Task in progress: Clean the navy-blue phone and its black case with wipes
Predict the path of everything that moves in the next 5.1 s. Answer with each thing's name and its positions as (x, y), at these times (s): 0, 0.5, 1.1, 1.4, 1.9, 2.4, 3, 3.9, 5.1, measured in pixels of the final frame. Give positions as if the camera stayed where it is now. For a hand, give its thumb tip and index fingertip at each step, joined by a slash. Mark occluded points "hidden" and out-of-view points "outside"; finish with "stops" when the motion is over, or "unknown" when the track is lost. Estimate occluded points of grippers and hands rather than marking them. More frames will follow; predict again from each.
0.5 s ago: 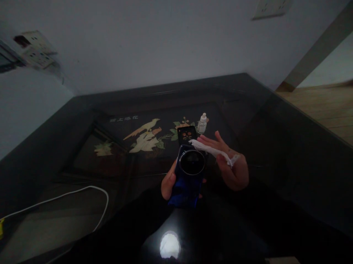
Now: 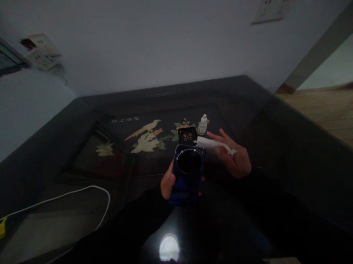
navy-blue phone: (186, 175) (188, 176) (188, 175) (188, 176) (187, 176) (187, 175) (185, 177) (188, 175) (220, 241)
white wipe: (215, 144) (212, 149) (214, 154) (221, 155) (211, 161) (205, 171) (198, 178) (215, 161) hidden
left hand: (174, 172)/(185, 157) (175, 172)/(185, 157) (179, 181)/(186, 159) (184, 185)/(185, 160) (185, 186)/(185, 160) (190, 193)/(186, 161) (195, 199)/(187, 160) (197, 197)/(186, 160) (206, 226)/(211, 197)
right hand: (220, 147)/(208, 141) (215, 151)/(200, 142) (208, 155)/(200, 153) (212, 155)/(204, 147) (204, 156)/(197, 153) (200, 161)/(191, 158) (196, 168)/(187, 164) (202, 158)/(199, 158) unknown

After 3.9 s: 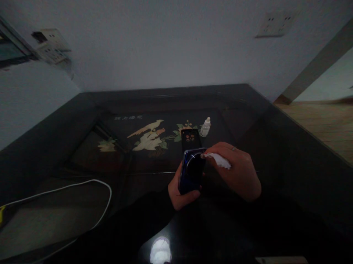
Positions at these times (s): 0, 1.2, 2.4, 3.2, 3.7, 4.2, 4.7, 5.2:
navy-blue phone: (191, 173) (223, 233) (179, 168) (197, 155) (210, 150) (201, 147) (189, 146) (185, 147)
black phone case: (191, 139) (191, 139) (191, 139) (189, 142) (192, 148) (184, 148) (175, 145) (173, 143)
white wipe: (219, 160) hidden (214, 152) (219, 150) stops
left hand: (200, 194)/(189, 160) (210, 220)/(215, 192) (165, 154)/(189, 153) (197, 146)/(185, 132) (188, 149)/(182, 133) (179, 143)/(177, 134) (178, 146)/(170, 138) (178, 145)/(171, 137)

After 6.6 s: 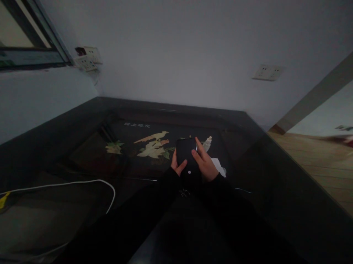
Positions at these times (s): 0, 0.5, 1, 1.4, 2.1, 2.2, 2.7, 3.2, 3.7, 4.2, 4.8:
navy-blue phone: (188, 160) (183, 155) (183, 156) (185, 156) (203, 180) (203, 180) (202, 179) (196, 174) (188, 161) stops
black phone case: (186, 161) (183, 156) (183, 157) (185, 157) (203, 180) (203, 180) (202, 179) (196, 174) (188, 161) stops
left hand: (188, 159)/(178, 146) (181, 153)/(171, 145) (183, 154)/(171, 143) (184, 155)/(171, 143) (198, 178)/(193, 159) (198, 179)/(193, 159) (201, 184)/(194, 159) (194, 172)/(186, 156) (189, 158)/(182, 147) (188, 157)/(182, 150) (187, 158)/(178, 146)
right hand: (192, 149)/(196, 136) (193, 171)/(189, 168) (194, 172)/(191, 172) (195, 172)/(193, 174) (214, 157)/(205, 154) (214, 157)/(206, 154) (211, 157)/(205, 154) (205, 162)/(207, 149) (195, 174)/(197, 160) (196, 169)/(197, 157) (202, 166)/(202, 157)

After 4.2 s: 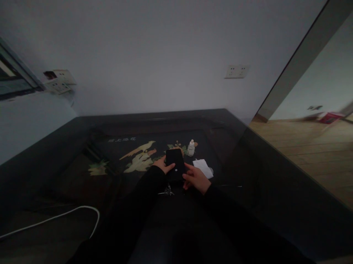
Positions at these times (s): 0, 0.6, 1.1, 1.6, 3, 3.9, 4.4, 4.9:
white wipe: (202, 168) (202, 168) (197, 168) (190, 167) stops
left hand: (175, 164)/(169, 158) (174, 166)/(164, 155) (171, 169)/(170, 158) (177, 185)/(169, 160) (177, 178)/(168, 157) (147, 153)/(147, 151) (150, 154)/(151, 153) (150, 155)/(151, 154)
right hand: (183, 175)/(184, 162) (189, 171)/(188, 162) (200, 176)/(197, 169) (193, 173)/(190, 166) (190, 153)/(193, 145) (215, 148)/(214, 147) (214, 149)/(212, 149) (214, 149)/(212, 150)

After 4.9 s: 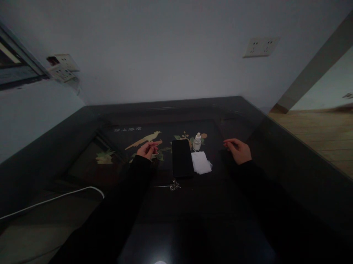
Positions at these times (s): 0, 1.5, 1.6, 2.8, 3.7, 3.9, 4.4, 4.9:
left hand: (156, 146)/(157, 145) (182, 179)/(172, 150) (182, 179)/(172, 150) (183, 178)/(170, 151) (182, 178)/(171, 151) (182, 178)/(170, 151) (174, 158)/(166, 143) (175, 142)/(174, 141)
right hand: (228, 142)/(224, 142) (194, 160)/(190, 152) (194, 160)/(189, 152) (193, 160)/(190, 151) (194, 161)/(190, 151) (194, 161)/(190, 152) (195, 158)/(191, 151) (186, 177)/(191, 168)

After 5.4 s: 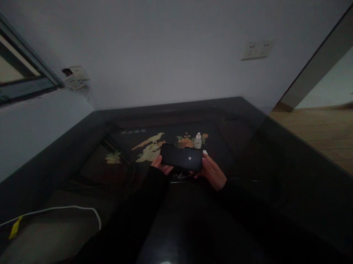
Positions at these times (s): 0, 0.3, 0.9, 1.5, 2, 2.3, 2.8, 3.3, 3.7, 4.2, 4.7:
navy-blue phone: (181, 158) (194, 162) (196, 165) (195, 168) stops
black phone case: (181, 158) (194, 162) (196, 165) (195, 168) stops
left hand: (161, 155)/(164, 152) (173, 165)/(173, 158) (175, 175)/(176, 165) (175, 182)/(177, 174) (176, 182)/(177, 175) (175, 182)/(178, 174) (176, 184)/(180, 175) (172, 174)/(176, 167) (171, 176)/(176, 168) (174, 172)/(176, 168) (173, 171)/(176, 168)
right hand: (203, 158)/(197, 153) (214, 157)/(209, 152) (211, 159)/(210, 151) (211, 162)/(209, 152) (214, 156)/(210, 153) (215, 155)/(211, 153) (214, 155)/(211, 152) (211, 159)/(208, 154) stops

